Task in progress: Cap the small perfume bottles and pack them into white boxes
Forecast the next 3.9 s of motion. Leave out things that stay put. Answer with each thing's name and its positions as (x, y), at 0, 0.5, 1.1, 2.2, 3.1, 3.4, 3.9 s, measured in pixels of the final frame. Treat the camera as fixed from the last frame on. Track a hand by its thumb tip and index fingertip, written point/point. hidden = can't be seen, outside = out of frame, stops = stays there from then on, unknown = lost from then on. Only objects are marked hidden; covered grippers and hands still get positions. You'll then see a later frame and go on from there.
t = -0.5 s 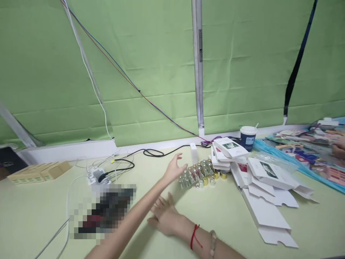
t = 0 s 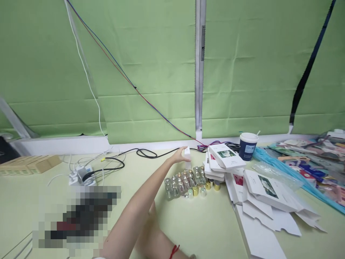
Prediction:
small white perfume box: (187, 155) (175, 162) (151, 180) (160, 187) (160, 187) (158, 184) (156, 183)
left hand: (190, 162)/(188, 148) (178, 161)/(171, 153) (156, 187)/(146, 174) (155, 196)/(159, 179) (160, 199)/(159, 179) (161, 195)/(151, 178) (159, 193)/(153, 176)

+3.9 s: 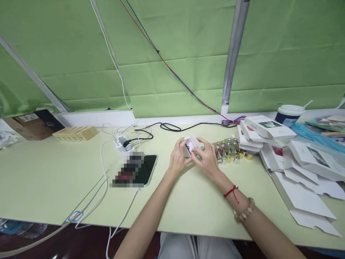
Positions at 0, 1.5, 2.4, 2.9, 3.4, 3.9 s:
small white perfume box: (190, 147) (194, 148) (194, 153) (193, 150) (184, 144) (181, 143)
left hand: (194, 155)/(188, 140) (195, 157)/(191, 139) (194, 160)/(193, 141) (192, 158)/(193, 144) (186, 152)/(188, 141) (183, 151)/(187, 139)
right hand: (193, 153)/(192, 153) (194, 150)/(192, 146) (193, 153)/(190, 149) (195, 150)/(192, 146) stops

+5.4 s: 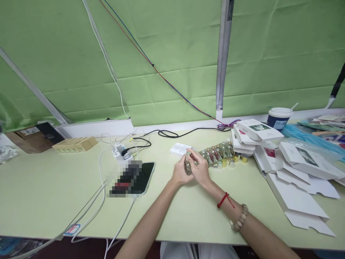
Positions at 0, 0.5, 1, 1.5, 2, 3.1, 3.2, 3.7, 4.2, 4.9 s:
small glass perfume bottle: (188, 165) (188, 165) (190, 165) (191, 165) (190, 167) (189, 162) (189, 162) (186, 162) (195, 162) (195, 162)
small clear bottle cap: (189, 153) (187, 154) (188, 152) (191, 151) hidden (191, 151) (192, 151) (215, 148) (236, 161) hidden
left hand: (194, 171)/(191, 158) (194, 172)/(191, 162) (197, 172)/(192, 158) (199, 172)/(192, 156) (199, 172)/(194, 165) (198, 167)/(192, 155) (197, 166)/(192, 155) (190, 163)/(188, 155) (262, 213)/(252, 204) (234, 172)/(238, 172)
right hand: (189, 156)/(185, 149) (186, 159)/(184, 150) (187, 156)/(186, 147) (190, 155)/(188, 148) (189, 161)/(180, 158) (191, 154)/(189, 148) (192, 154)/(190, 148) (217, 149)/(212, 147) (238, 162)/(233, 160) (246, 180)/(242, 171)

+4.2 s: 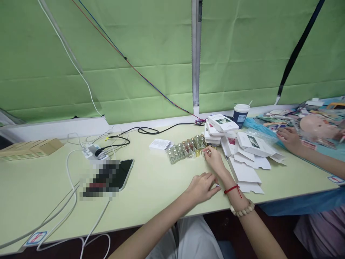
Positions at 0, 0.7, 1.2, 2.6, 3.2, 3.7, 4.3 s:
left hand: (221, 190)/(215, 184) (204, 162)/(207, 161) (204, 161)/(205, 162) (207, 168)/(212, 163) (203, 166)/(209, 161) (201, 163)/(203, 155) (202, 159)/(203, 153)
right hand: (206, 153)/(203, 152) (212, 166)/(210, 160) (214, 171)/(211, 164) (213, 175)/(212, 170) (212, 174)/(213, 169) (213, 172)/(212, 168) (213, 169)/(211, 167)

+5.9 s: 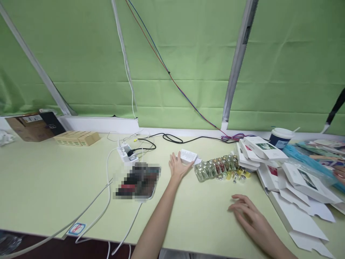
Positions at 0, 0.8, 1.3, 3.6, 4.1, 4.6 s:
small white perfume box: (188, 156) (177, 148) (180, 145) (199, 164) (269, 130) (259, 138)
left hand: (193, 162)/(180, 152) (179, 152)/(174, 148) (184, 153)/(169, 144) unknown
right hand: (238, 210)/(232, 209) (187, 148)/(185, 146) (190, 146)/(190, 138) (207, 165)/(196, 153) (283, 133)/(292, 134) (285, 140)/(288, 141)

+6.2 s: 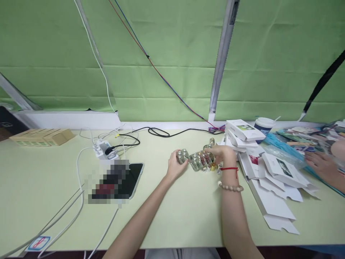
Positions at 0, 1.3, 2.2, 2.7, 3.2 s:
glass perfume bottle with red label: (206, 158) (199, 143) (191, 140) stops
small glass perfume bottle: (211, 157) (203, 155) hidden hidden hidden
small glass perfume bottle: (210, 145) (210, 143) (203, 141) stops
left hand: (186, 159)/(181, 150) (209, 169)/(209, 166) (202, 152)/(199, 147) (202, 154)/(203, 149) (193, 157)/(189, 147)
right hand: (203, 149)/(210, 152) (202, 146)/(204, 138) (201, 142)/(202, 137) (202, 136)/(198, 132) (198, 168)/(198, 156)

